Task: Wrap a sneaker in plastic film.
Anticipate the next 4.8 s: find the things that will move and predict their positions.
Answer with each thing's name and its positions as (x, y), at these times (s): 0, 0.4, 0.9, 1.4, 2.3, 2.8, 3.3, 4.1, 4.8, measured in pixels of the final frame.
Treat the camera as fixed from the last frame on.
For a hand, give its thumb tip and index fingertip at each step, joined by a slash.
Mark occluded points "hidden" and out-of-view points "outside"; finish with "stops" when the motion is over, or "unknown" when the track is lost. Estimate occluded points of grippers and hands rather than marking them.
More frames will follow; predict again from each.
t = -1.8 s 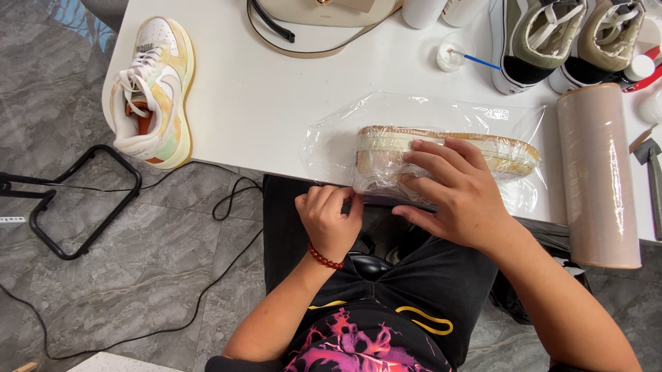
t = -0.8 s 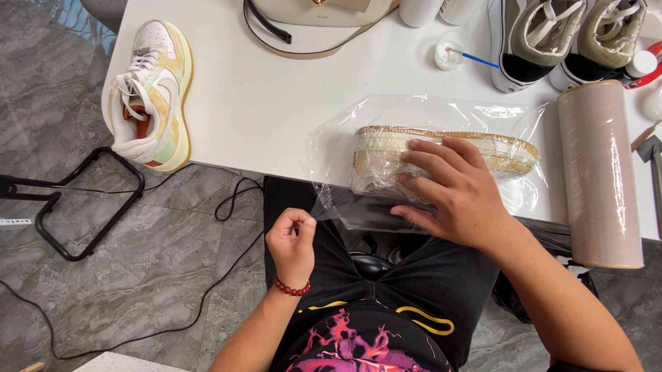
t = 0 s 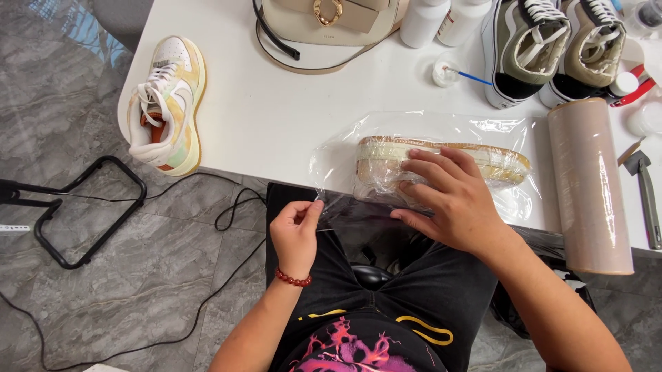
left hand: (319, 204)/(315, 206) (302, 196)/(303, 206) (402, 173)/(393, 183) (409, 194)/(402, 190) (351, 122)/(348, 126) (380, 124)/(375, 116) (366, 153)/(369, 142) (381, 150)/(380, 144) (387, 137)/(388, 111)
right hand: (396, 212)/(404, 187) (400, 210)/(405, 189) (408, 214)/(410, 194) (361, 170)/(389, 156) (372, 181)/(386, 185) (370, 181)/(387, 182) (372, 181)/(388, 181) (378, 199)/(382, 177) (384, 201)/(390, 185)

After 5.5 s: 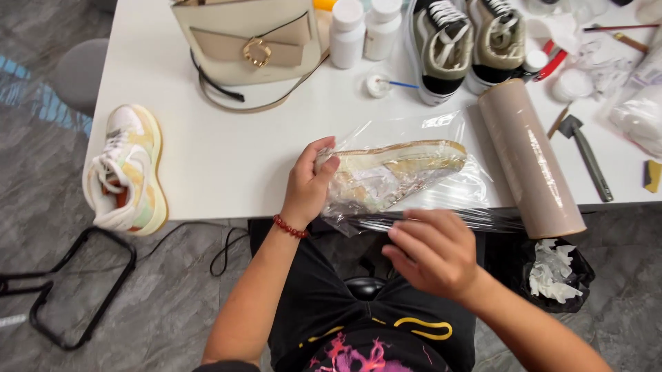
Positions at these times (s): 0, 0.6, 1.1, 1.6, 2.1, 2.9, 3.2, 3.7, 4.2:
pastel yellow sneaker: (387, 174) (375, 176) (369, 170) (348, 176) (360, 179) (425, 163) (412, 161) (399, 178) (395, 186)
roll of plastic film: (531, 158) (531, 158) (516, 157) (589, 146) (423, 150) (361, 188) (357, 194) (348, 201) (316, 202)
left hand: (337, 161)/(334, 147) (316, 173)/(319, 170) (326, 162)/(329, 162) (307, 165)/(307, 165) (362, 160)/(354, 162) (329, 157)/(344, 165) (344, 169)/(343, 170) (337, 182)/(337, 179) (328, 181)/(299, 163)
right hand: (390, 241)/(393, 228) (437, 186)/(441, 162) (493, 171)/(536, 116) (601, 142)/(567, 124) (410, 157)/(407, 113) (341, 211)/(373, 149) (356, 208)/(371, 161) (439, 145)/(425, 143) (446, 151)/(439, 146)

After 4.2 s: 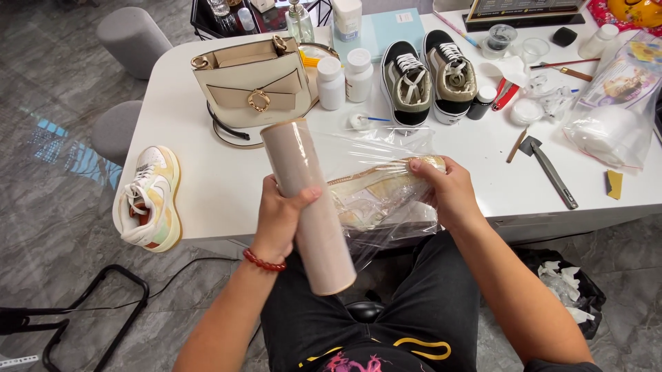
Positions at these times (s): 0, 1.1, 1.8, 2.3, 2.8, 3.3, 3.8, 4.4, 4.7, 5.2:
pastel yellow sneaker: (379, 194) (388, 206) (361, 186) (343, 193) (315, 185) (323, 183) (328, 182) (336, 185) (341, 187) (356, 179)
roll of plastic film: (307, 207) (290, 216) (334, 214) (338, 210) (330, 212) (383, 210) (417, 192) (439, 191) (441, 184) (448, 185)
left hand: (316, 187)/(294, 177) (291, 184)/(284, 172) (269, 171)/(305, 162) (296, 174)/(301, 180) (257, 174)/(290, 172) (256, 167)/(292, 163) (271, 176)/(298, 176) (289, 172)/(302, 180) (304, 174)/(307, 180) (315, 177)/(294, 155)
right hand: (417, 160)/(415, 159) (452, 169)/(438, 155) (432, 157)/(406, 154) (409, 167)/(387, 162) (320, 229)/(339, 184) (410, 191)/(377, 181) (425, 188)/(404, 160) (438, 172)/(431, 157) (426, 179)/(446, 145) (438, 179)/(466, 145)

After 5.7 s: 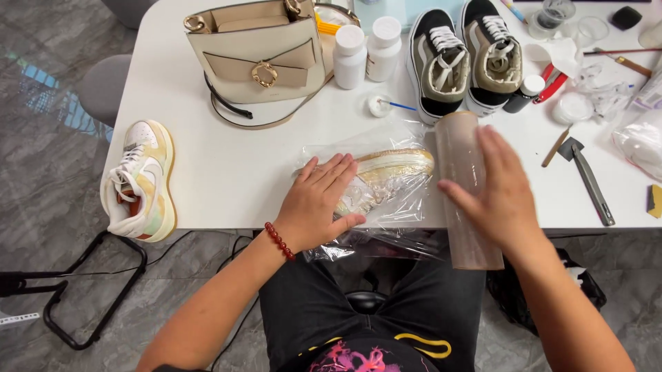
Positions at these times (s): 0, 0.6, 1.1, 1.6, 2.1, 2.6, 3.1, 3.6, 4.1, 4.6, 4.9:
roll of plastic film: (469, 191) (457, 182) (447, 170) (479, 175) (482, 175) (481, 182) (486, 176) (481, 174) (479, 180) (486, 177) (495, 181)
left hand: (362, 216)/(352, 162) (358, 210)/(335, 151) (352, 212)/(326, 148) (365, 213)/(335, 140) (358, 198)/(343, 171) (354, 191)/(332, 169) (351, 189)/(337, 174) (352, 190)/(330, 166) (332, 191)/(309, 157) (318, 199)/(279, 172) (315, 200)/(283, 172)
right hand: (445, 182)/(489, 126) (402, 204)/(402, 153) (420, 206)/(428, 147) (459, 200)/(455, 162) (463, 198)/(459, 163) (469, 211)/(469, 178) (471, 213)/(477, 182) (466, 206)/(475, 180) (466, 206)/(469, 174) (468, 199)/(464, 166) (471, 197)/(482, 150)

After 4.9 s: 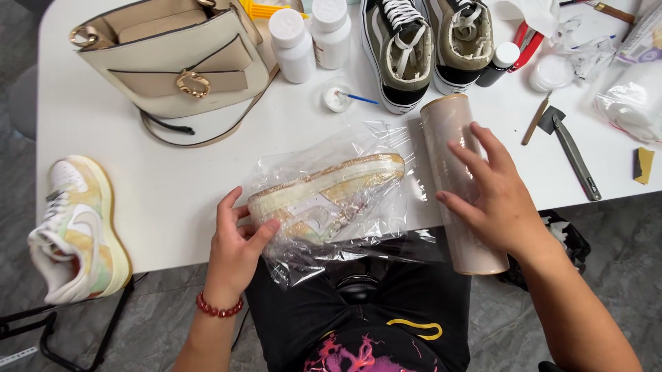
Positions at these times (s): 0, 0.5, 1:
left hand: (274, 221)/(238, 190) (286, 233)/(246, 193) (272, 227)/(258, 193)
right hand: (440, 200)/(446, 148) (436, 204)/(466, 133) (439, 201)/(470, 131)

